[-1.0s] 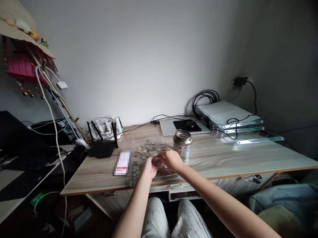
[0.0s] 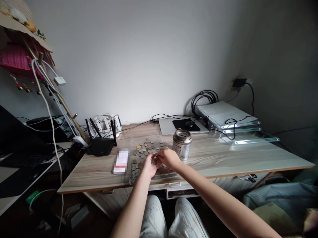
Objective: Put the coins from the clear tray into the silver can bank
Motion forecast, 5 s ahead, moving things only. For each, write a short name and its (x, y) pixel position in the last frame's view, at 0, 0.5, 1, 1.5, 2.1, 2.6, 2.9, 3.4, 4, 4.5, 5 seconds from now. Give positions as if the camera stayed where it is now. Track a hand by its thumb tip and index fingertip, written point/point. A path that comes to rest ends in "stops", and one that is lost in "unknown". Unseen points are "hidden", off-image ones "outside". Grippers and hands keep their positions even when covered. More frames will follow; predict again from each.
handful of coins: (154, 161) (154, 161) (153, 161) (152, 161) (153, 154) (178, 130) hidden hidden hidden hidden hidden
handful of coins: hidden hidden hidden hidden hidden hidden hidden (155, 166) (153, 168) (153, 159) (152, 161)
left hand: (153, 153)/(156, 154) (153, 153)/(157, 153) (148, 152)/(156, 151) (149, 152)/(156, 152) (148, 150)/(156, 150) (157, 154)/(160, 153) (148, 162)/(145, 157) (156, 175)/(155, 167) (155, 175)/(156, 173) (154, 155)/(155, 155) (153, 155)/(153, 157)
right hand: (159, 156)/(157, 157) (184, 133)/(182, 133) (153, 165)/(152, 166) (182, 132)/(182, 133) (158, 153)/(156, 153) (178, 133)/(177, 131) (155, 166)/(155, 159) (161, 175)/(156, 171) (162, 173)/(160, 170) (151, 153)/(153, 154) (163, 140)/(162, 140)

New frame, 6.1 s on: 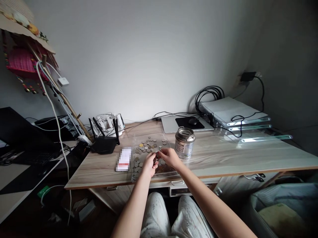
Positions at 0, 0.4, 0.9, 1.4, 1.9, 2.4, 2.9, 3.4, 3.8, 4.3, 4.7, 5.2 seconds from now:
handful of coins: (155, 161) (156, 158) (155, 159) (154, 157) (157, 158) (158, 157) (160, 158) stops
left hand: (157, 153)/(157, 154) (156, 153)/(156, 154) (157, 153)/(156, 155) (155, 151)/(155, 153) (159, 150)/(160, 152) (159, 150)/(159, 153) (159, 153)/(162, 151) (163, 152)/(163, 152) (166, 152)/(166, 157) (164, 152)/(166, 153) (163, 151)/(164, 154) (165, 153)/(164, 154)
right hand: (158, 152)/(160, 157) (177, 139)/(175, 135) (184, 129)/(184, 127) (158, 148)/(156, 150) (190, 129)/(189, 129) (160, 149)/(160, 150) (171, 136)/(168, 137) (186, 128)/(184, 127) (163, 150)/(164, 154) (187, 127)/(186, 129) (172, 135)/(170, 136) (167, 144)/(162, 145)

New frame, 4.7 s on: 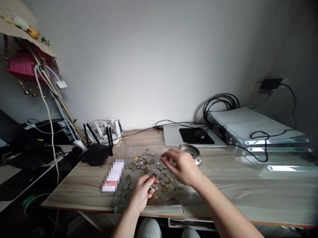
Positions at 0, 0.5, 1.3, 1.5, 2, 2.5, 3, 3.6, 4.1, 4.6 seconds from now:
handful of coins: (151, 188) (153, 187) (150, 184) (148, 185) (145, 179) (146, 181) (147, 179) (149, 178) (147, 184) (145, 181)
left hand: (155, 176)/(156, 180) (157, 179)/(157, 180) (153, 176)/(154, 173) (152, 177)/(153, 173) (146, 174)/(148, 170) (142, 170)/(149, 169) (145, 172)/(150, 170) (149, 174)/(149, 168) (149, 174)/(151, 171) (145, 176)/(148, 170)
right hand: (166, 158)/(165, 157) (160, 169)/(154, 169) (160, 175)/(156, 172) (154, 184)/(151, 183) (185, 146)/(182, 145) (180, 150)/(177, 147) (145, 187)/(146, 188) (184, 148)/(183, 146) (151, 174)/(148, 173) (188, 149)/(188, 148)

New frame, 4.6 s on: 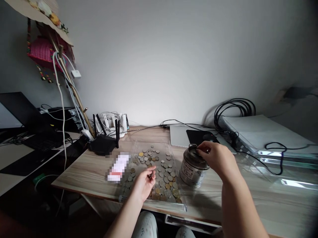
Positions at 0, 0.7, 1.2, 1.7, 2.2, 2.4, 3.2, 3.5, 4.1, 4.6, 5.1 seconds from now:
handful of coins: (151, 176) (154, 176) (157, 174) (161, 179) (159, 179) (158, 177) (159, 175) (158, 176) (161, 175) (158, 177) (157, 176)
left hand: (152, 172)/(155, 166) (153, 171)/(156, 167) (156, 174)/(158, 166) (161, 174)/(161, 166) (159, 175)/(161, 168) (160, 177)/(161, 168) (162, 174)/(160, 167) (158, 175)/(161, 168) (162, 174)/(160, 166) (158, 170)/(159, 167) (155, 168)/(159, 166)
right hand: (199, 150)/(200, 150) (160, 177)/(156, 178) (192, 150)/(189, 147) (184, 154)/(180, 151) (173, 158)/(169, 156) (199, 147)/(197, 146) (163, 175)/(162, 176) (183, 154)/(180, 153) (196, 149)/(194, 147) (165, 170)/(162, 170) (201, 151)/(200, 150)

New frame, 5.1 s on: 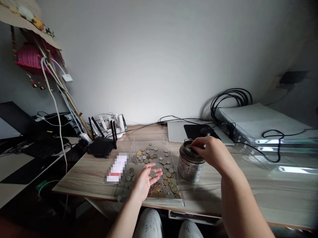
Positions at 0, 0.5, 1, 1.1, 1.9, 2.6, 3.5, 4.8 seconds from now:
handful of coins: hidden hidden hidden hidden hidden (141, 188) (137, 190) (149, 177)
left hand: (150, 166)/(155, 164) (145, 163)/(153, 163) (149, 165)/(156, 165) (150, 166)/(156, 165) (152, 177)/(150, 167) (137, 198)/(144, 192) (133, 199)/(137, 199) (149, 172)/(151, 169)
right hand: (194, 145)/(193, 145) (152, 178)/(153, 179) (194, 143)/(192, 143) (195, 144)/(192, 144) (151, 187)/(151, 177) (167, 199)/(154, 189) (173, 200)/(167, 201) (160, 154)/(159, 151)

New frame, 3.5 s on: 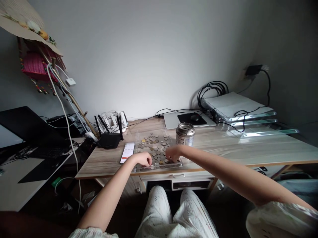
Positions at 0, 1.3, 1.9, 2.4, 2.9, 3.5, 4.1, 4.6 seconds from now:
handful of coins: (150, 161) (157, 151) (158, 152) (158, 151) (153, 151) (151, 150) (152, 151) (157, 151)
left hand: (148, 167)/(150, 167) (157, 148)/(158, 146) (157, 145)/(158, 146) (158, 143)/(160, 148) (155, 144)/(155, 148) (150, 143)/(151, 147) (153, 146)/(154, 147) (157, 148)/(158, 146)
right hand: (176, 162)/(172, 164) (164, 131)/(163, 130) (172, 129)/(171, 129) (164, 135)/(165, 136) (179, 126)/(180, 127) (159, 153)/(158, 155) (162, 154)/(160, 154) (188, 125)/(188, 127)

